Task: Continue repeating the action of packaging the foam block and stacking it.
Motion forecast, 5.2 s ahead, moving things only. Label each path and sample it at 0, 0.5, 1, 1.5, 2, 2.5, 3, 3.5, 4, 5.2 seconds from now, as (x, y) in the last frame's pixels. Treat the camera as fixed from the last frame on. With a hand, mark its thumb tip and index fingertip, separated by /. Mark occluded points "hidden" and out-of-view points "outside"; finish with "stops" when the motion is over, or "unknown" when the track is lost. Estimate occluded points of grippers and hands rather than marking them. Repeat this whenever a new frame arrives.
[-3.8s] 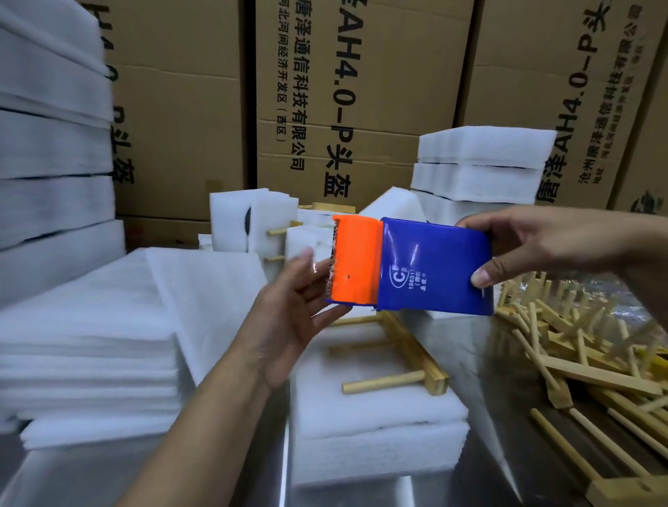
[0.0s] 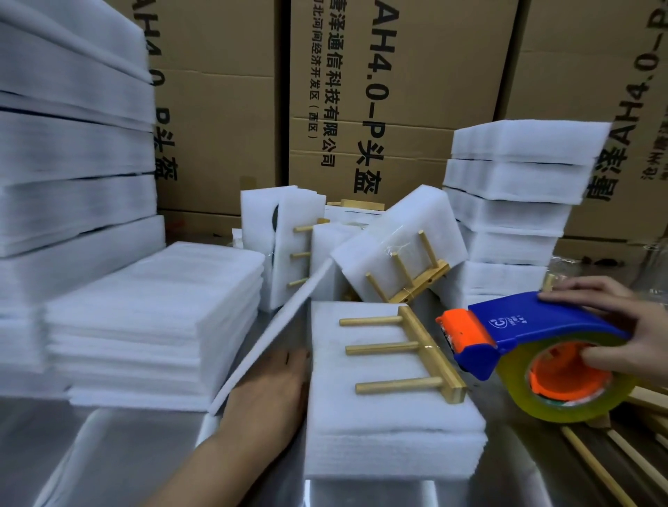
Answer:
blue and orange tape dispenser: (543, 353) (540, 360) (535, 362) (536, 364) (631, 353) (536, 376) (542, 367) (557, 383) (560, 397) (519, 329)
foam block with wooden rack: (391, 392) (391, 392) (391, 392) (391, 392) (391, 392) (391, 392) (391, 392) (391, 392) (375, 396) (322, 370)
thin white foam sheet: (273, 332) (253, 296) (179, 276) stops
left hand: (309, 384)/(312, 367) (226, 270)/(215, 194) (135, 235)/(115, 199) (457, 367)/(424, 307) (462, 367)/(430, 308) (462, 370)/(431, 308) (461, 371)/(431, 309) (459, 356)/(426, 310) (392, 299)/(370, 307) (307, 283)/(313, 286)
right hand: (570, 357)/(543, 295) (560, 361)/(535, 301) (556, 363)/(535, 305) (561, 363)/(546, 310) outside/(622, 300) (525, 361)/(483, 335) (513, 338)/(467, 327) (533, 360)/(494, 338) (538, 371)/(499, 341) (506, 337)/(482, 287)

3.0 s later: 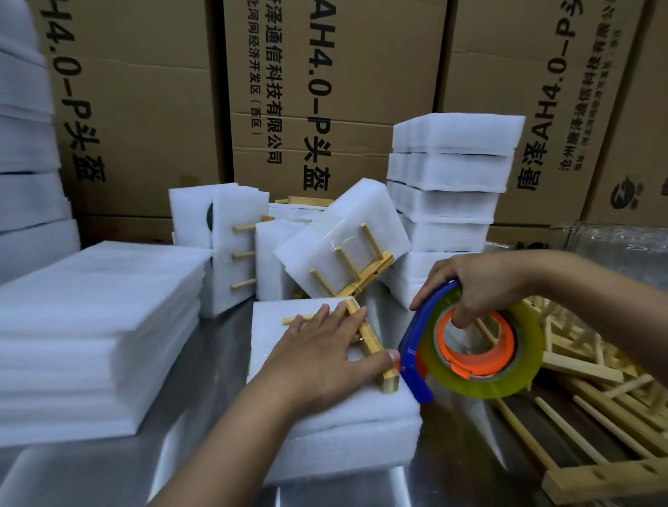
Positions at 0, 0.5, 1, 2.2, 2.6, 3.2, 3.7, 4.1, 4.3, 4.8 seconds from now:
blue and orange tape dispenser: (470, 345) (482, 359) (486, 371) (448, 311) (402, 351) (388, 362) stops
foam block with wooden rack: (334, 395) (334, 395) (324, 392) (272, 372) (276, 370) (282, 368) (286, 366) (324, 237) (317, 131) (281, 178)
left hand: (395, 357)/(371, 300) (393, 343)/(367, 301) (335, 292)/(316, 303) (251, 284)/(259, 286) unknown
right hand: (446, 321)/(404, 313) (465, 339)/(428, 322) (469, 349)/(433, 324) (439, 320)/(416, 274) (391, 405)/(391, 350) (346, 293)/(352, 246) (279, 338)/(283, 297) (414, 218)/(386, 223) (371, 121)/(352, 126) (307, 183)/(309, 183)

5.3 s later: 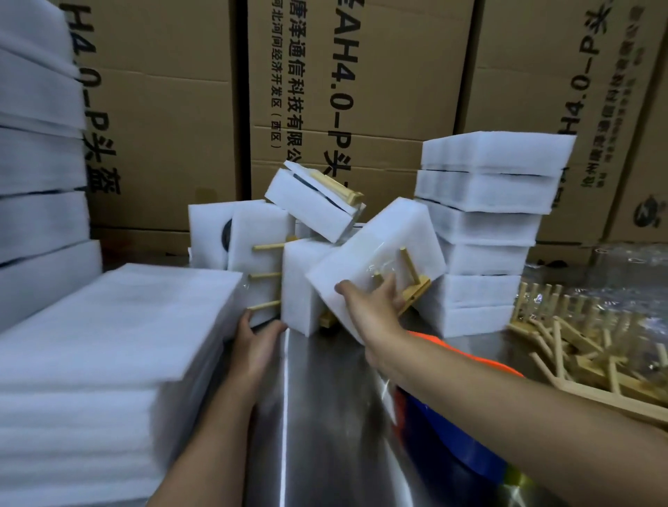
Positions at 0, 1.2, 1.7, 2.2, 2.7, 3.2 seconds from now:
foam block with wooden rack: (378, 267) (329, 250) (359, 271) (365, 270) stops
foam block with wooden rack: (242, 261) (217, 253) stops
left hand: (283, 319)/(250, 304) (291, 332)/(266, 307) (293, 335)/(276, 312) (294, 340)/(284, 319) (294, 342)/(285, 321) (295, 343)/(293, 324)
right hand: (339, 283)/(390, 266) (315, 245)/(342, 242) (371, 282)/(372, 267) (511, 177)/(510, 130) (501, 167)/(500, 136) (503, 167)/(493, 135)

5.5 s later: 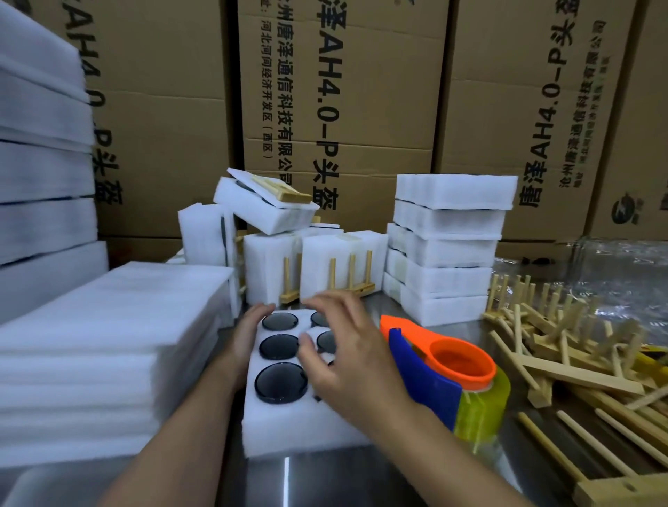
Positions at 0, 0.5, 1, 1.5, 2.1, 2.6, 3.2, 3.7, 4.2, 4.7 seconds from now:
thin white foam sheet: (120, 303) (210, 308) (309, 314) (311, 351) (310, 354) (325, 361) (332, 376) stops
foam block holding dark cups: (308, 382) (312, 390) (315, 397) (314, 412) (312, 418) (331, 423) stops
wooden three-peg rack: (605, 465) (605, 465) (605, 465) (605, 465) (605, 465) (605, 465) (605, 465) (636, 461) (539, 344) (349, 293)

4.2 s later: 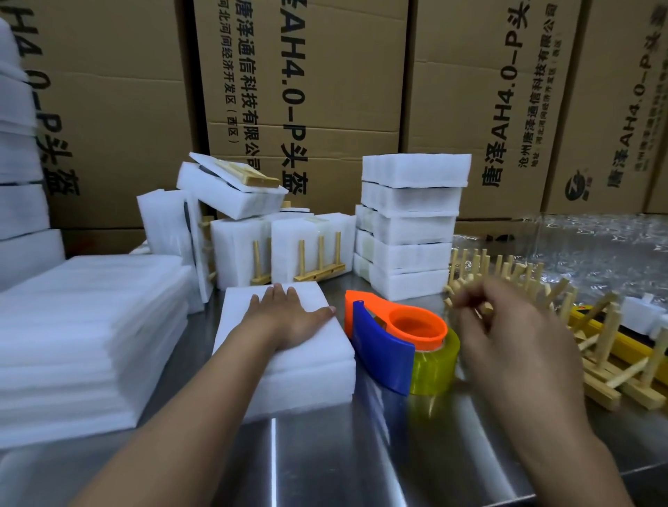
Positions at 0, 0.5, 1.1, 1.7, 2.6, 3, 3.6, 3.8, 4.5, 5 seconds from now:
blue and orange tape dispenser: (402, 343) (402, 343) (402, 343) (402, 343) (402, 343) (402, 343) (402, 343) (390, 345) (371, 267) (347, 262)
wooden three-peg rack: (491, 308) (311, 270) (314, 287) (302, 294) (304, 312) (305, 305) (306, 312) (305, 313) (299, 313) (299, 313)
left hand: (332, 307)/(290, 285) (304, 302)/(290, 284) (308, 296)/(297, 282) (296, 288)/(301, 284) (289, 273)/(292, 290) (302, 267)/(305, 271) (293, 295)/(290, 278) (293, 294)/(290, 279) (294, 293)/(289, 278) (264, 215)/(301, 241)
right hand: (459, 304)/(454, 304) (326, 256)/(322, 254) (329, 281)/(321, 263) (318, 299)/(309, 281) (313, 298)/(305, 284) (309, 303)/(301, 298) (329, 277)/(326, 276) (350, 332)/(382, 298) (387, 249)/(382, 256) (399, 253)/(392, 257)

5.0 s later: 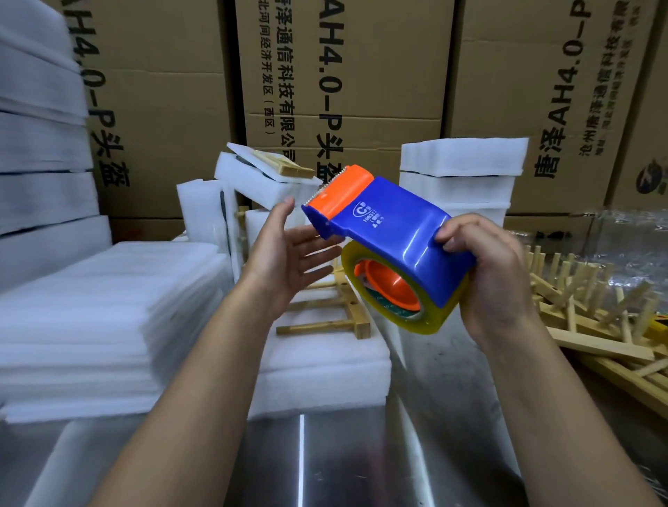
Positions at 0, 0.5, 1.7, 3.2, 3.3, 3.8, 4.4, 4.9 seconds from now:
blue and orange tape dispenser: (395, 249) (396, 258) (412, 251) (418, 297) (418, 299) (418, 301) stops
left hand: (298, 202)/(335, 231) (311, 231)/(315, 235) (282, 211)/(285, 228) (236, 339)/(229, 349) (250, 333)/(245, 338) (256, 342)/(255, 342) (258, 327)/(262, 332) (306, 237)/(303, 209)
right hand: (447, 245)/(439, 248) (450, 248)/(436, 257) (433, 276)/(446, 205) (440, 291)/(438, 253) (440, 292)/(437, 256) (440, 293)/(438, 256) (438, 295)/(438, 259) (438, 299)/(436, 261)

